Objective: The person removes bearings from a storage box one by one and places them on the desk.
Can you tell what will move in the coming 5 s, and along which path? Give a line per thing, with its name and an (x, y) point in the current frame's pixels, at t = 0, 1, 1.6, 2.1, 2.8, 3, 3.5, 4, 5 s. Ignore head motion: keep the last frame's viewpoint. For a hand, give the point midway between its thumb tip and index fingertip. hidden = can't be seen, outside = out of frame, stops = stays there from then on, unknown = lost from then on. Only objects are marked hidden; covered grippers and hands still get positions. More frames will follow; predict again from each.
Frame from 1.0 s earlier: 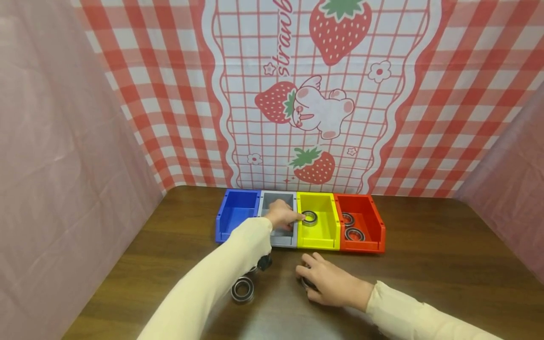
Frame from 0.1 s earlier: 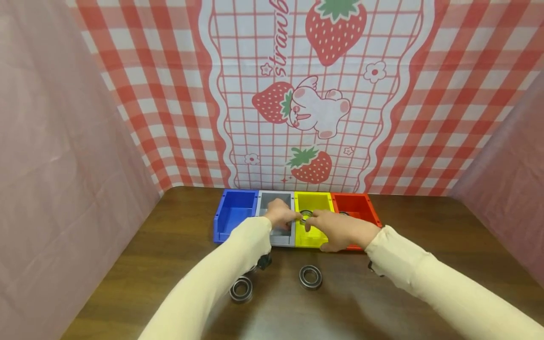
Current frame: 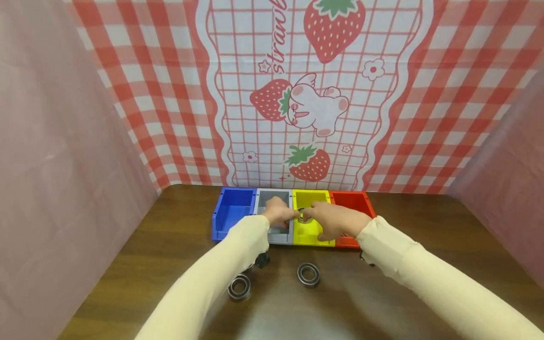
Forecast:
steel ball bearing: (305, 215) (302, 214) (303, 217) (304, 216) (306, 216) (307, 214) (316, 212) (322, 230) (333, 272)
right hand: (316, 231) (307, 216) (306, 218) (306, 214) (307, 219) (308, 218) (315, 216) (320, 234) (330, 275)

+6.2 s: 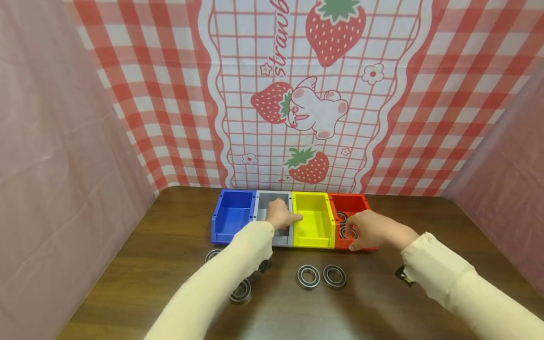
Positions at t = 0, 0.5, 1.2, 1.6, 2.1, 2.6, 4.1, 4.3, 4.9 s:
steel ball bearing: (347, 232) (347, 232) (348, 231) (346, 229) (345, 227) (356, 232) (360, 274) stops
right hand: (353, 244) (349, 230) (347, 230) (347, 231) (348, 231) (350, 229) (358, 276) (357, 276) (361, 265)

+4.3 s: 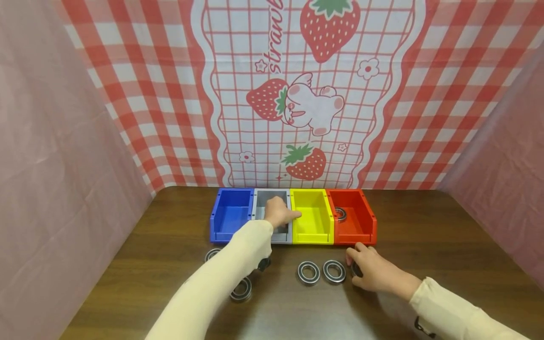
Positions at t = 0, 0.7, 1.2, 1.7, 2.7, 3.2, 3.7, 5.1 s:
steel ball bearing: (340, 214) (340, 214) (340, 214) (340, 214) (340, 213) (340, 213) (343, 211) (389, 267)
right hand: (356, 271) (359, 260) (356, 224) (344, 212) (341, 217) (339, 212) (341, 210) (382, 266)

